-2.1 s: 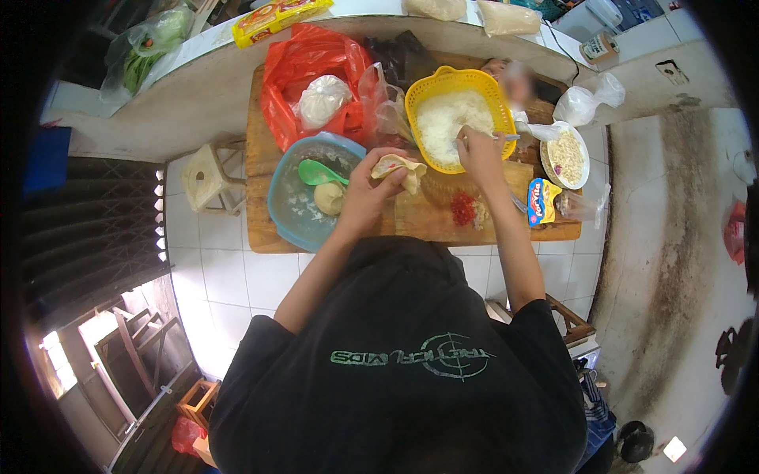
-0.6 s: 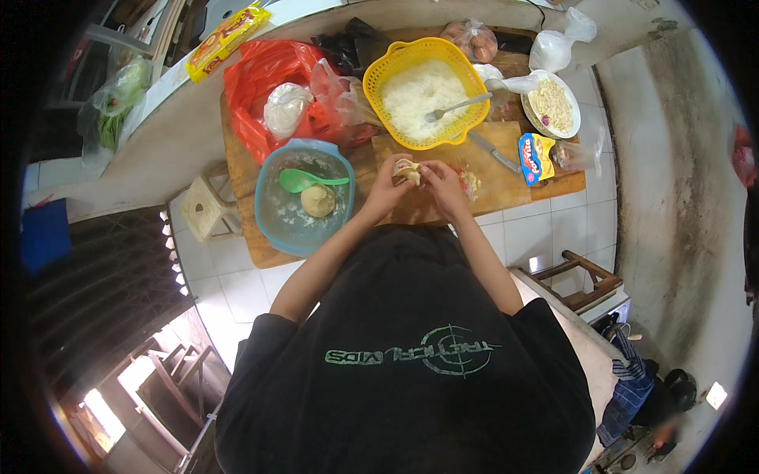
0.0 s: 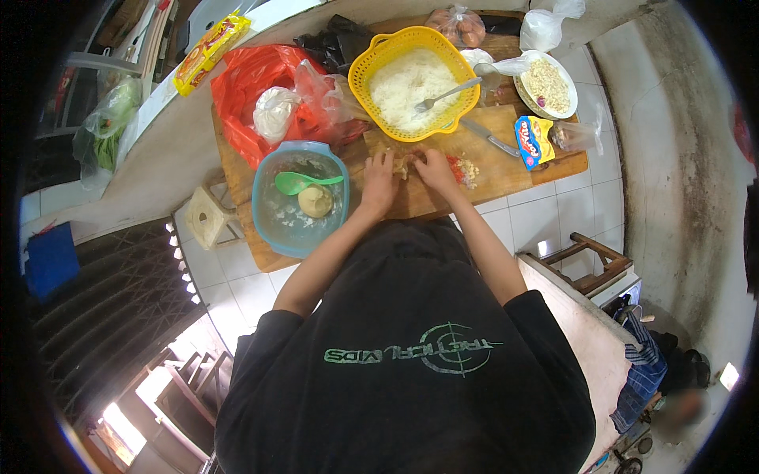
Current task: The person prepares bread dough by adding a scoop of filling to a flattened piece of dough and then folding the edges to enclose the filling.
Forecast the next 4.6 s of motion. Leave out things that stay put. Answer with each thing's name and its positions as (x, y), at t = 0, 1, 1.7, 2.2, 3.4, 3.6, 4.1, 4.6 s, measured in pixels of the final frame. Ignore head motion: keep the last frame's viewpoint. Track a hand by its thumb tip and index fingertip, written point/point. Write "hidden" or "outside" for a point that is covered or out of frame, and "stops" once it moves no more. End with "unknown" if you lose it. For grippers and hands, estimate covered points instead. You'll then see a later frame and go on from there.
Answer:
left hand: (394, 177)/(392, 150) (387, 165)/(391, 156) (390, 161)/(390, 156) (389, 158)/(386, 151) (393, 170)/(387, 169) (392, 167)/(387, 167) stops
right hand: (410, 157)/(411, 151) (400, 175)/(407, 170) (400, 173)/(401, 168) (395, 172)/(399, 163) (415, 179)/(416, 173) (415, 175)/(418, 169) (412, 177)/(409, 167) (399, 188)/(399, 169)

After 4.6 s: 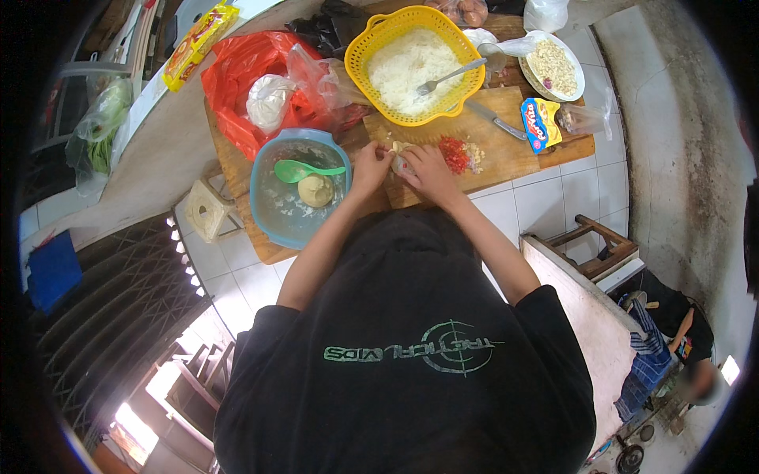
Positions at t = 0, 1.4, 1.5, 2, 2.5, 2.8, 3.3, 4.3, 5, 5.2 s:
right hand: (403, 173)/(403, 154) (406, 164)/(405, 159) (406, 162)/(404, 158) (411, 159)/(406, 155) (412, 157)/(408, 151) (431, 95)/(424, 92) (418, 81)/(417, 80) (426, 79)/(424, 81) (444, 108)/(444, 98) (422, 179)/(425, 172)

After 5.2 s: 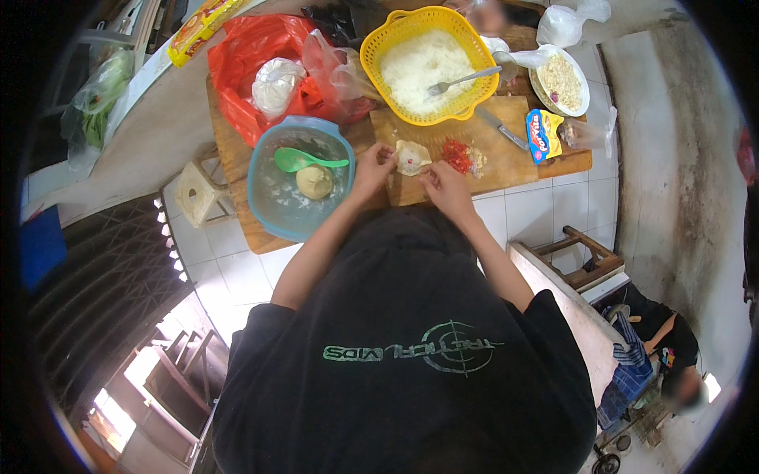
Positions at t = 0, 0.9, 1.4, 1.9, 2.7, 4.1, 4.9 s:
right hand: (423, 179)/(426, 172) (445, 87)/(446, 88) (443, 73)/(439, 71) (447, 80)/(438, 71) (445, 60)/(435, 76) (462, 100)/(459, 87) (425, 153)/(429, 155)

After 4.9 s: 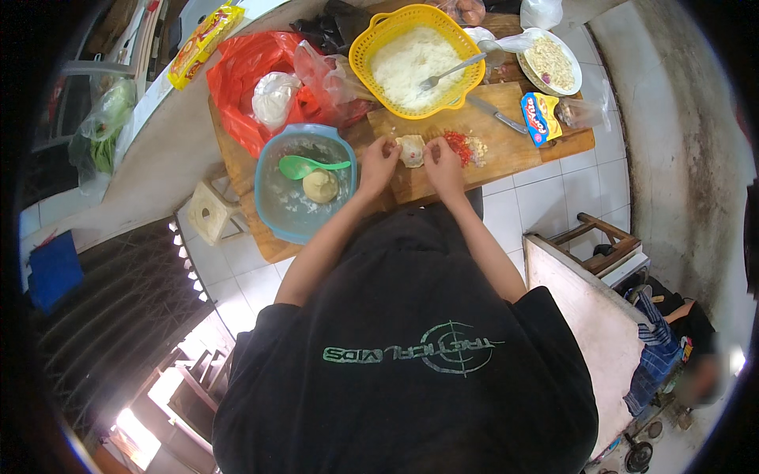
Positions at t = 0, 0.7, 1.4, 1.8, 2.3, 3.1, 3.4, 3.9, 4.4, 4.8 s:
left hand: (400, 147)/(393, 147) (398, 155)/(393, 156) (403, 156)/(402, 153) (403, 155)/(403, 151) (405, 153)/(402, 151) (416, 155)/(405, 147) (413, 156)/(406, 150) (414, 155)/(409, 145) (412, 158)/(408, 149) (409, 166)/(400, 146)
right hand: (425, 149)/(430, 150) (423, 149)/(427, 146) (415, 153)/(415, 149) (416, 154)/(414, 144) stops

